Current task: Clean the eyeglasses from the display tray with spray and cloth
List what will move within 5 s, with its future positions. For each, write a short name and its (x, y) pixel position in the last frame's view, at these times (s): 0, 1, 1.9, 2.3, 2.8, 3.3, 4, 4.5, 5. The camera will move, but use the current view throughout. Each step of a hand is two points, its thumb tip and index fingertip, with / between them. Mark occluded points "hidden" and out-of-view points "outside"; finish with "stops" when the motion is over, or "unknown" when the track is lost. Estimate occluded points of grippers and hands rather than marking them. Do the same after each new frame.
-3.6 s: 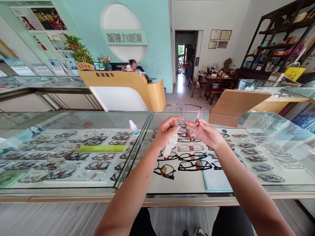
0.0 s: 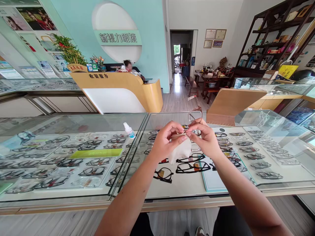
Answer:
clear pinkish-framed eyeglasses: (196, 122) (197, 122) (210, 115) (204, 118) (201, 120) (196, 122) (200, 122) stops
off-white cleaning cloth: (181, 149) (182, 146) (184, 133) (179, 134) (185, 140) (179, 151) (107, 120) (109, 133) (136, 126)
left hand: (187, 137)/(182, 133) (185, 134)/(182, 131) (173, 122)/(171, 127) (167, 122)/(165, 125) (183, 132)/(181, 134) (186, 134)/(183, 139) (96, 124)/(97, 116) (125, 121)/(111, 124) (133, 126)/(130, 125)
right hand: (187, 133)/(187, 134) (187, 132)/(185, 132) (198, 122)/(197, 124) (194, 125)/(193, 126) (192, 128)/(191, 129) (188, 131)/(187, 132) (199, 123)/(197, 126) stops

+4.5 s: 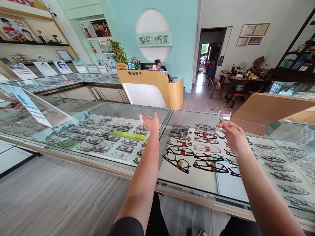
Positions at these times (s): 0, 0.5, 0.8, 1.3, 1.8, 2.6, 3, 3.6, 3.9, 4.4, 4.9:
clear pinkish-framed eyeglasses: (223, 123) (223, 123) (222, 123) (218, 124) (205, 127) (206, 126) (202, 133) (208, 126) (210, 126) (214, 125) (213, 126)
off-white cleaning cloth: (141, 119) (162, 117) (176, 116) (191, 139) (192, 145) (191, 144) (186, 144) (188, 148) (188, 135) hidden hidden
small white spray bottle with blue label: (155, 119) (153, 119) (168, 115) (185, 122) (187, 126) (187, 125) (186, 129) (193, 135) (178, 118) (155, 113) (166, 119)
left hand: (154, 112)/(143, 113) (159, 117)/(157, 116) (173, 109)/(171, 112) (195, 124)/(191, 125) (203, 125)/(199, 129) (193, 119)/(195, 128) (194, 123)/(188, 127) (202, 135)/(194, 133) (185, 116)/(181, 118) (157, 111)/(158, 113) (167, 115)/(168, 115)
right hand: (223, 124)/(220, 126) (225, 123)/(223, 128) (226, 121)/(220, 127) (222, 125)/(216, 130) (210, 131)/(205, 137) (211, 129)/(216, 131) (203, 133)/(209, 135) (212, 127)/(215, 130) (214, 126)/(217, 129) (217, 125)/(221, 128) (216, 125)/(220, 128)

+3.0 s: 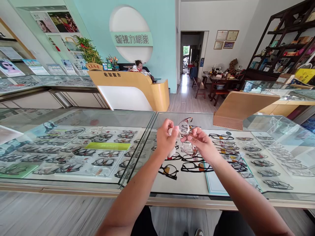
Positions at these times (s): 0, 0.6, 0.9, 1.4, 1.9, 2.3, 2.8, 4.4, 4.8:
clear pinkish-framed eyeglasses: (187, 136) (192, 128) (195, 127) (198, 126) (197, 127) (198, 127) (198, 127) (199, 133) (198, 132)
off-white cleaning cloth: (172, 149) (174, 154) (173, 139) hidden hidden hidden hidden (185, 148) (183, 145)
small white spray bottle with blue label: (171, 132) (179, 138) (162, 121) (136, 118) (151, 124) (150, 125) (151, 125) stops
left hand: (177, 126)/(173, 131) (188, 137)/(180, 136) (169, 119)/(165, 121) (139, 116)/(140, 118) (151, 119)/(152, 119) (151, 119)/(152, 120) (153, 120)/(152, 122) (189, 130)/(185, 122) (186, 127)/(183, 123)
right hand: (188, 136)/(194, 137) (195, 129)/(200, 131) (198, 128)/(202, 130) (200, 126)/(205, 128) (200, 126)/(204, 128) (200, 126)/(205, 128) (200, 126)/(205, 128) (204, 132)/(203, 132) (202, 132)/(202, 132)

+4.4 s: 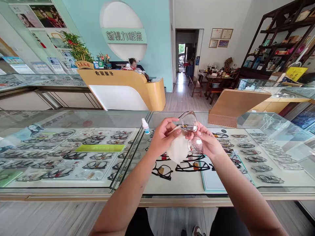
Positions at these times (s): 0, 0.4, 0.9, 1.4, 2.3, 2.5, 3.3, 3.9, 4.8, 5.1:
clear pinkish-framed eyeglasses: (192, 132) (192, 132) (186, 138) (194, 132) (197, 128) (195, 125) (197, 124) (194, 126) stops
off-white cleaning cloth: (178, 148) (177, 146) (167, 140) (173, 139) (180, 146) (179, 138) (190, 132) (187, 141) stops
left hand: (182, 130)/(179, 122) (179, 127)/(177, 123) (166, 118)/(166, 118) unknown
right hand: (197, 132)/(197, 132) (195, 132)/(196, 131) (189, 139)/(192, 139) (197, 132)/(198, 132) (198, 126)/(201, 126) (198, 123)/(203, 126) (198, 123)/(203, 129) (195, 127)/(201, 132) stops

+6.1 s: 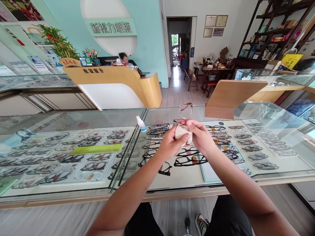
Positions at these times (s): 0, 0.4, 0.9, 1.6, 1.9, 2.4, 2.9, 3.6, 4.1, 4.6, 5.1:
left hand: (191, 135)/(188, 130) (188, 131)/(183, 137) (189, 135)/(191, 133) (183, 128)/(186, 134) (187, 134)/(191, 129) (186, 130)/(186, 132) (187, 129)/(184, 127) (188, 131)/(185, 129) (189, 135)/(189, 131) (189, 134)/(187, 128) (183, 128)/(184, 135)
right hand: (187, 122)/(185, 124) (185, 125)/(184, 129) (189, 121)/(187, 125) (186, 124)/(185, 131) (188, 121)/(185, 126) (186, 124)/(183, 128) (185, 122)/(181, 126) (186, 123)/(183, 128) (188, 122)/(184, 125) (187, 122)/(183, 127) (185, 124)/(184, 130)

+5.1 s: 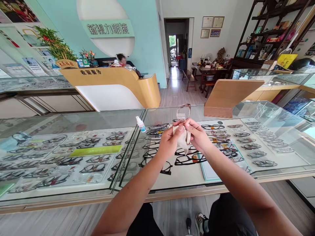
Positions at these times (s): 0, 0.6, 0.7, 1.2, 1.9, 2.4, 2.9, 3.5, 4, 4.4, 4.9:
clear pinkish-framed eyeglasses: (184, 121) (184, 122) (184, 122) (184, 121) (187, 122) (179, 131) (180, 130) (181, 130) (188, 97) (187, 100) (180, 101)
off-white cleaning cloth: (182, 137) (180, 137) (182, 137) (181, 137) (175, 135) (171, 134) (173, 132) (175, 131) (174, 100) (174, 105) (173, 109)
left hand: (183, 127)/(184, 134) (185, 129)/(186, 128) (181, 126)/(185, 127) (188, 132)/(187, 127) unknown
right hand: (185, 123)/(184, 129) (185, 122)/(181, 127) (185, 123)/(181, 127) (186, 122)/(181, 127) (190, 122)/(187, 129) (179, 131)/(178, 138) (180, 129)/(180, 136) (182, 128)/(184, 136) (187, 92)/(186, 104) (186, 94)/(186, 108) (179, 98)/(180, 110)

